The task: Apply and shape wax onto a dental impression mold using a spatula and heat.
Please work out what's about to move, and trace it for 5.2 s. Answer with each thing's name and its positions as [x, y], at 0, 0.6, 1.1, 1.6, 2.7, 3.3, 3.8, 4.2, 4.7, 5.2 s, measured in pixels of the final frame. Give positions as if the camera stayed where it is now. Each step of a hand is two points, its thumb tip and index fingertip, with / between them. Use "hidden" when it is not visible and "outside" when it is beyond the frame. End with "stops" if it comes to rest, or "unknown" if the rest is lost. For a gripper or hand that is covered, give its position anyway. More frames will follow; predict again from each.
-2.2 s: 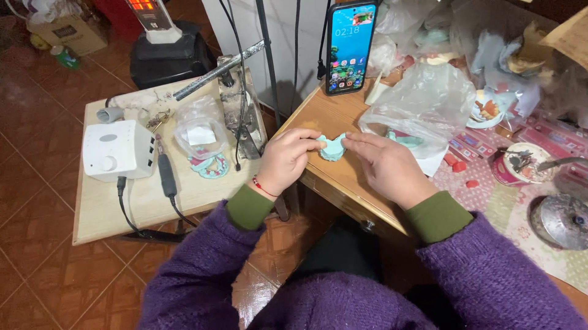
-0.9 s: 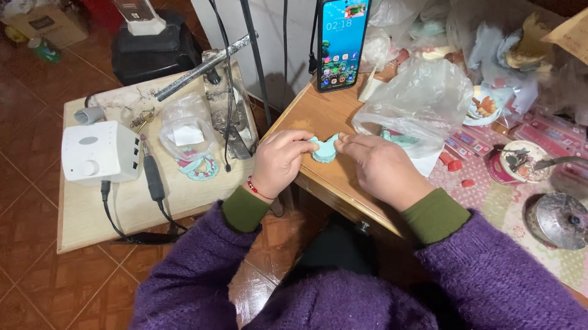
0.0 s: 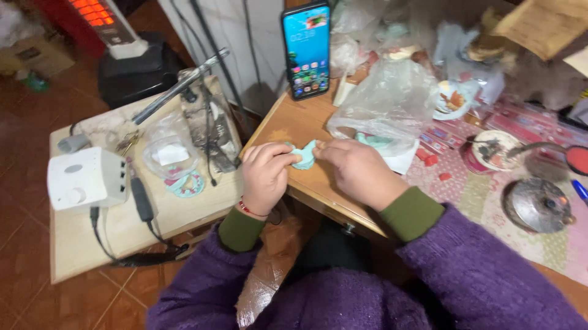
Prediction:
teal dental cast with pink palate: [375, 142] [375, 142] [383, 129] [385, 137] [494, 217] [530, 227] [544, 232] outside outside outside
translucent plastic bag: [388, 105] [388, 105] [388, 105] [412, 124] [404, 134] stops
small red wax piece: hidden outside outside outside outside outside [556, 258] [500, 225] [497, 227] [501, 233]
left hand: [285, 163]/[296, 158] [309, 163]/[322, 154] [373, 130]/[375, 103] [379, 135]/[386, 106] [443, 206]/[454, 178] [475, 215]/[495, 191] [468, 220]/[481, 191] [480, 222]/[487, 191] [493, 229]/[490, 200] [491, 231]/[487, 205]
right hand: [333, 165]/[317, 153] [384, 193]/[373, 173] [456, 191]/[454, 183] [451, 194]/[450, 186] [507, 232]/[513, 216] outside [559, 263]/[569, 255] [510, 235]/[507, 217] [501, 235]/[506, 221] [510, 240]/[526, 227]

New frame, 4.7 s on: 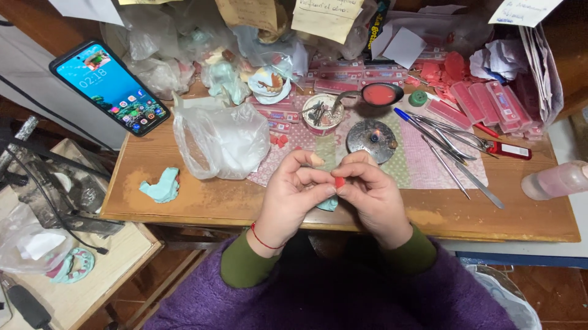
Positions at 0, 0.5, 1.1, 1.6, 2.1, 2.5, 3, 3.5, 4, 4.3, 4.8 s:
small red wax piece: [339, 182] [341, 187] [345, 190] [344, 195] [341, 203] [342, 213] [339, 210] [338, 210] [338, 215] [339, 219] [335, 210]
left hand: [328, 188]/[318, 164] [331, 190]/[320, 168] [335, 193]/[324, 170] [334, 197]/[323, 174] [332, 201]/[320, 179] [334, 210]/[322, 185] [330, 206]/[318, 182] [328, 207]/[314, 186] [330, 212]/[318, 191] [331, 216]/[320, 190] [326, 208]/[316, 187]
right hand: [338, 189]/[336, 176] [338, 194]/[342, 178] [340, 191]/[344, 182] [339, 196]/[344, 188] [339, 208]/[342, 194] [338, 218]/[342, 205] [334, 217]/[340, 202] [339, 214]/[342, 200] [339, 219]/[340, 207] [336, 222]/[337, 210] [335, 213]/[335, 202]

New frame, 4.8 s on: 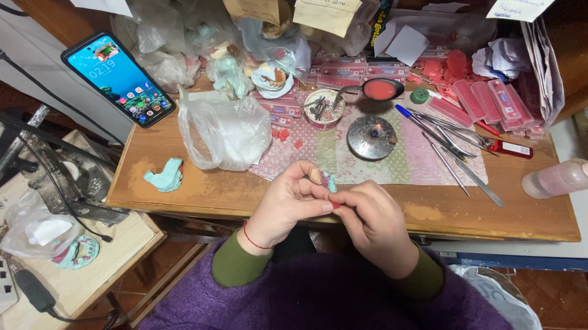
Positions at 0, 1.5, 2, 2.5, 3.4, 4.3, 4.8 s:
teal dental cast with pink palate: [327, 183] [314, 187] [309, 186] stops
small red wax piece: [335, 205] [390, 131] [384, 130] [341, 172] [324, 181] stops
left hand: [327, 203]/[316, 182] [317, 191]/[299, 151] [318, 206]/[312, 159] [320, 203]/[314, 160] [320, 198]/[314, 160] [313, 187]/[314, 165] [313, 187]/[311, 168]
right hand: [335, 209]/[336, 197] [386, 140]/[393, 127] [382, 138]/[388, 125] [346, 172]/[350, 159] [323, 185]/[326, 175] [320, 187]/[322, 177] [319, 185]/[321, 177]

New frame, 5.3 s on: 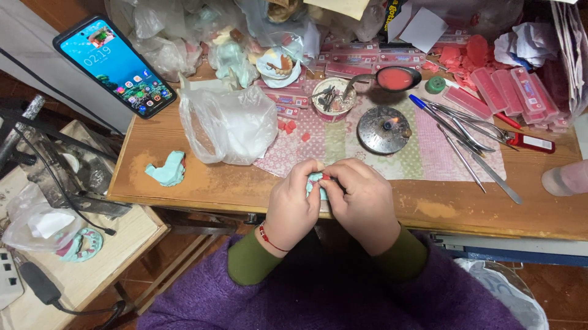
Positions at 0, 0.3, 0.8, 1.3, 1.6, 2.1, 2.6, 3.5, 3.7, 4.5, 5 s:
small red wax piece: [326, 177] [324, 177] [322, 179] [319, 184] [318, 185] [318, 180] [319, 168] [314, 161] stops
left hand: [318, 181]/[315, 163] [316, 182]/[308, 157] [315, 182]/[306, 160] [311, 186]/[308, 169] [310, 186]/[307, 174] [309, 185]/[299, 167] [311, 180]/[305, 157] [287, 135]/[287, 123] [283, 132]/[285, 125] [280, 145]/[284, 136] [290, 141]/[293, 133]
right hand: [324, 180]/[326, 173] [324, 182]/[324, 166] [322, 186]/[323, 171] [321, 190]/[321, 180] [318, 190]/[319, 183] [319, 188]/[318, 174] [362, 175]/[364, 159] [359, 179]/[362, 174] stops

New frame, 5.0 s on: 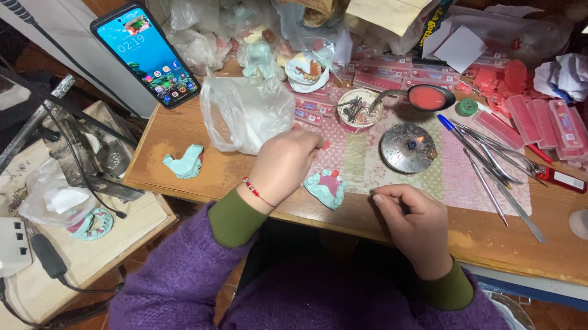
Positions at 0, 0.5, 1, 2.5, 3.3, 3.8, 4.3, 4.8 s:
small red wax piece: [325, 145] hidden hidden hidden [412, 203] [415, 208] [413, 210] [408, 204]
thin metal wax carver: [486, 188] [486, 188] [486, 188] [486, 188] [501, 203] [483, 230] [477, 241] [464, 228]
flat metal spatula: [516, 208] [516, 208] [516, 208] [524, 223] [540, 227] [552, 229] stops
left hand: [315, 150]/[319, 143] [317, 149]/[327, 145] [331, 151]/[334, 146] [434, 219]/[434, 210] [414, 210]/[407, 192] [417, 214]/[411, 196] [418, 216]/[414, 202] [413, 212]/[406, 199]
right hand: [378, 197]/[380, 192] [378, 198]/[381, 193] [387, 202]/[391, 197] [542, 238]/[540, 218] [506, 216]/[510, 198] [456, 227]/[452, 218] [444, 230]/[453, 228] [437, 219]/[443, 219]

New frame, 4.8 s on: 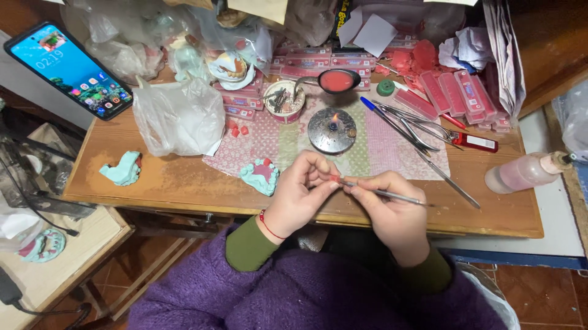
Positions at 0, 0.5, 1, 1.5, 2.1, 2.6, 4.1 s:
small red wax piece: [334, 179] [336, 120] [340, 119] [338, 122] [338, 122] [342, 145] [339, 173]
thin metal wax carver: [386, 193] [390, 137] [389, 135] [389, 135] [386, 143] [391, 153] [390, 167]
left hand: [336, 184]/[327, 173] [297, 180]/[280, 157] [290, 183]/[277, 161] [290, 183]/[278, 164] [301, 184]/[295, 166] [310, 185]/[305, 166] [338, 183]/[328, 155]
right hand: [355, 188]/[360, 187] [359, 133]/[361, 124] [367, 128]/[373, 124] [371, 127]/[375, 129] [369, 140]/[370, 131] [381, 150]/[381, 146] [381, 168]/[388, 160]

